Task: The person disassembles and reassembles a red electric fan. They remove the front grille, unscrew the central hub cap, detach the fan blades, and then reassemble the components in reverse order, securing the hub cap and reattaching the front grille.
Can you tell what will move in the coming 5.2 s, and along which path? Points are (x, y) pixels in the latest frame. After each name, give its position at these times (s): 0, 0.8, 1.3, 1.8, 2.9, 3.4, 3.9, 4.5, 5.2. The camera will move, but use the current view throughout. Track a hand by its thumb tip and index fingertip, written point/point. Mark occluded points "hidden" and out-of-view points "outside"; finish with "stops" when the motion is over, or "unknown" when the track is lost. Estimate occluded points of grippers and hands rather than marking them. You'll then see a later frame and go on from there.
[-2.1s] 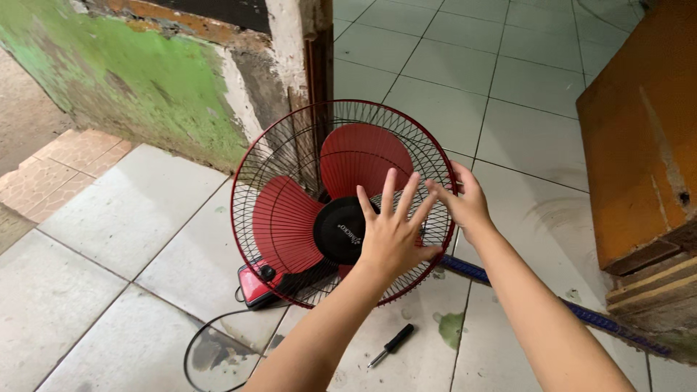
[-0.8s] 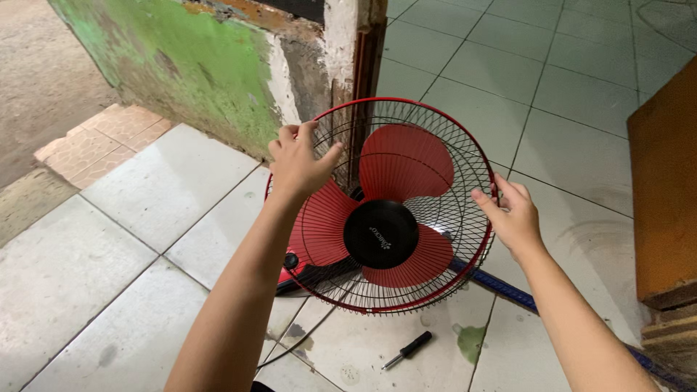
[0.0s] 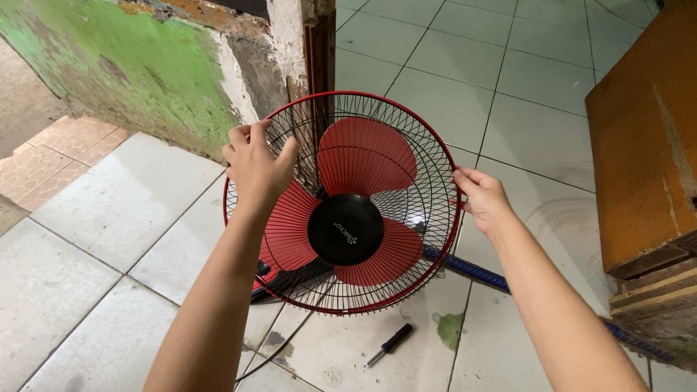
red plastic rim ring: (342, 203) (341, 200) (336, 200) (334, 201) (346, 189) (351, 188) (355, 187) (363, 177) (360, 179)
black-handled screwdriver: (390, 344) (390, 344) (390, 344) (390, 344) (390, 344) (390, 344) (390, 344) (388, 338) (380, 311)
left hand: (292, 143)/(266, 125) (433, 277)/(451, 238) (435, 277)/(451, 235) (432, 275)/(448, 234) (369, 314)/(360, 302) (368, 308)/(365, 302) (369, 310)/(364, 299) (344, 317)/(340, 307) (345, 307)/(347, 300)
right hand: (455, 172)/(451, 169) (464, 209)/(453, 211) (450, 243)/(439, 240) (448, 247)/(438, 244) (415, 290)/(417, 272) (414, 291)/(417, 275) (420, 293)/(416, 283) (400, 340)/(398, 328) (393, 316)/(392, 304)

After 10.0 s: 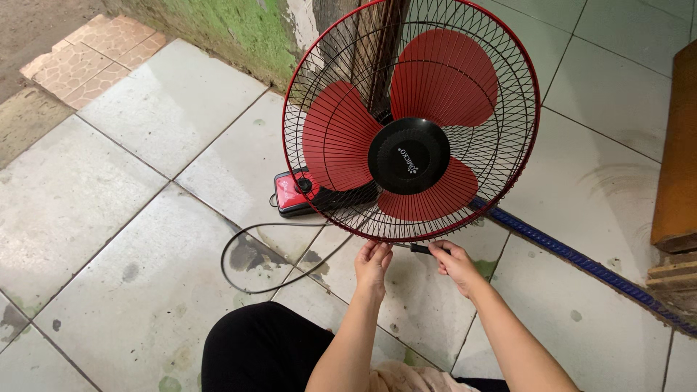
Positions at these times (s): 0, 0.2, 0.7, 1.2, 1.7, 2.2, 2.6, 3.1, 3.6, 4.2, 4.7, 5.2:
black wire front fan grille: (409, 142) (409, 142) (409, 142) (409, 142) (413, 140) (417, 140) (418, 138) (419, 143) (420, 153) (465, 157) outside outside
red plastic rim ring: (411, 118) (412, 119) (397, 138) stops
black-handled screwdriver: (419, 248) (421, 248) (432, 266) (433, 260) stops
left hand: (384, 243)/(382, 237) (385, 243)/(383, 238) (414, 268)/(412, 265) (503, 181)/(517, 145) (503, 171)/(514, 125) (508, 174)/(516, 121) (507, 178)/(518, 124) (506, 165)/(507, 118) (307, 110)/(295, 97) (332, 102)/(317, 85) (527, 102)/(507, 62) (609, 234)/(589, 200)
right hand: (431, 246)/(429, 249) (430, 249)/(430, 250) (437, 270)/(441, 260) (516, 173)/(509, 170) (519, 157)/(510, 154) (522, 156)/(521, 147) (526, 153)/(522, 151) (544, 141)/(534, 133) (554, 130)/(541, 127) (612, 144)/(598, 142) outside outside

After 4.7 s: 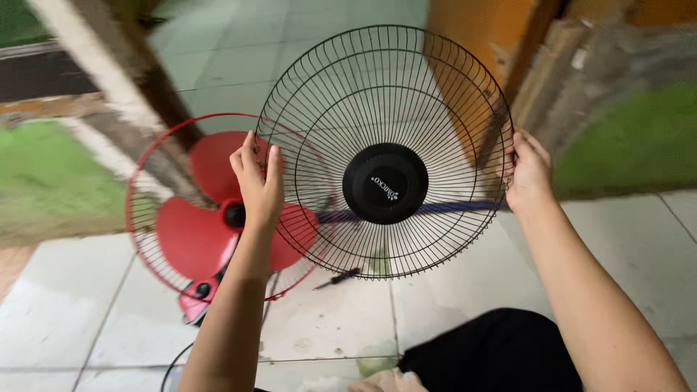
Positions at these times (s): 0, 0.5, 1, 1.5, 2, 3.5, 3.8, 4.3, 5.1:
black wire front fan grille: (384, 169) (508, 231) (514, 274) (515, 280) (511, 282) (411, 273) stops
red plastic rim ring: (233, 207) (233, 207) (233, 207) (233, 207) (233, 207) (233, 207) (258, 222) (254, 220) (246, 217)
left hand: (277, 151)/(251, 132) (425, 192)/(403, 175) (447, 238)/(425, 224) (448, 243)/(428, 230) (436, 247)/(419, 233) (176, 202)/(149, 177) (141, 181)/(134, 170) (130, 178)/(135, 176) (121, 179)/(120, 174)
right hand: (520, 134)/(509, 134) (626, 237)/(622, 229) (616, 286)/(610, 278) (617, 286)/(608, 282) (607, 286)/(614, 287) (254, 170)/(252, 158) (235, 123)/(240, 116) (224, 113)/(228, 114) (202, 123)/(200, 118)

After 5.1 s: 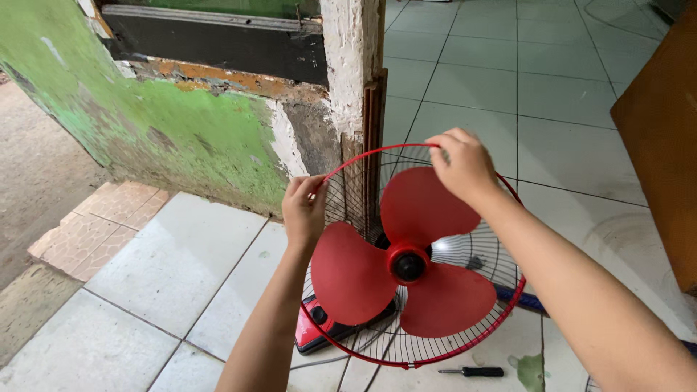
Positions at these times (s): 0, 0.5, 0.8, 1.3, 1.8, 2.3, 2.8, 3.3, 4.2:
red plastic rim ring: (414, 254) (422, 255) (421, 254) (420, 251) (394, 245) (391, 240) (408, 221) stops
left hand: (327, 183)/(326, 177) (328, 183)/(329, 178) (328, 182)/(328, 176) (329, 186)/(331, 177) (466, 303)/(464, 301) (491, 355)/(489, 354) (468, 390)/(459, 344) (418, 365)/(404, 365) (409, 359)/(410, 358)
right hand: (432, 149)/(430, 143) (362, 158)/(364, 154) (365, 162)/(367, 153) (525, 230)/(536, 221) (534, 269)/(538, 253) (523, 285)/(541, 258) (479, 344)/(495, 322) (475, 339)/(479, 334) (441, 357)/(446, 349)

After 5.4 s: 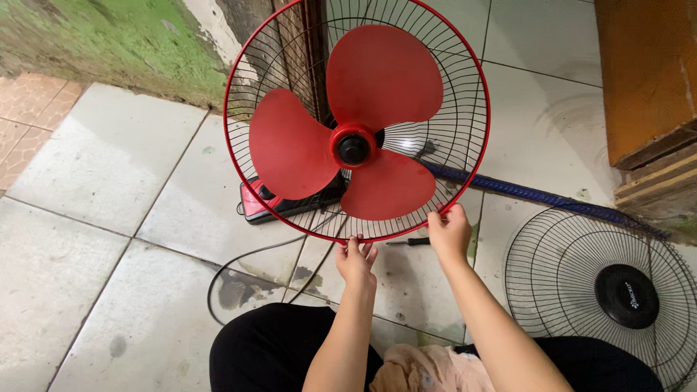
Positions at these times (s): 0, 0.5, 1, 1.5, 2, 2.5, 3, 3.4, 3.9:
red plastic rim ring: (356, 113) (356, 114) (354, 116) (354, 117) (355, 121) (352, 148) (367, 163) (477, 172) (513, 201)
left hand: (352, 238)/(352, 238) (351, 238)/(352, 241) (354, 238)/(355, 242) (354, 237)/(354, 241) (355, 238)/(351, 240) (426, 66)/(478, 23) (399, 61)/(410, 35) (464, 81)/(479, 33) (501, 182)/(500, 152)
right hand: (433, 214)/(438, 210) (437, 213)/(439, 210) (439, 209)/(446, 213) (468, 173)/(482, 170) (476, 168)/(486, 162) (471, 172)/(480, 166) (486, 170)/(492, 164) (565, 206)/(570, 201) (553, 239)/(556, 238)

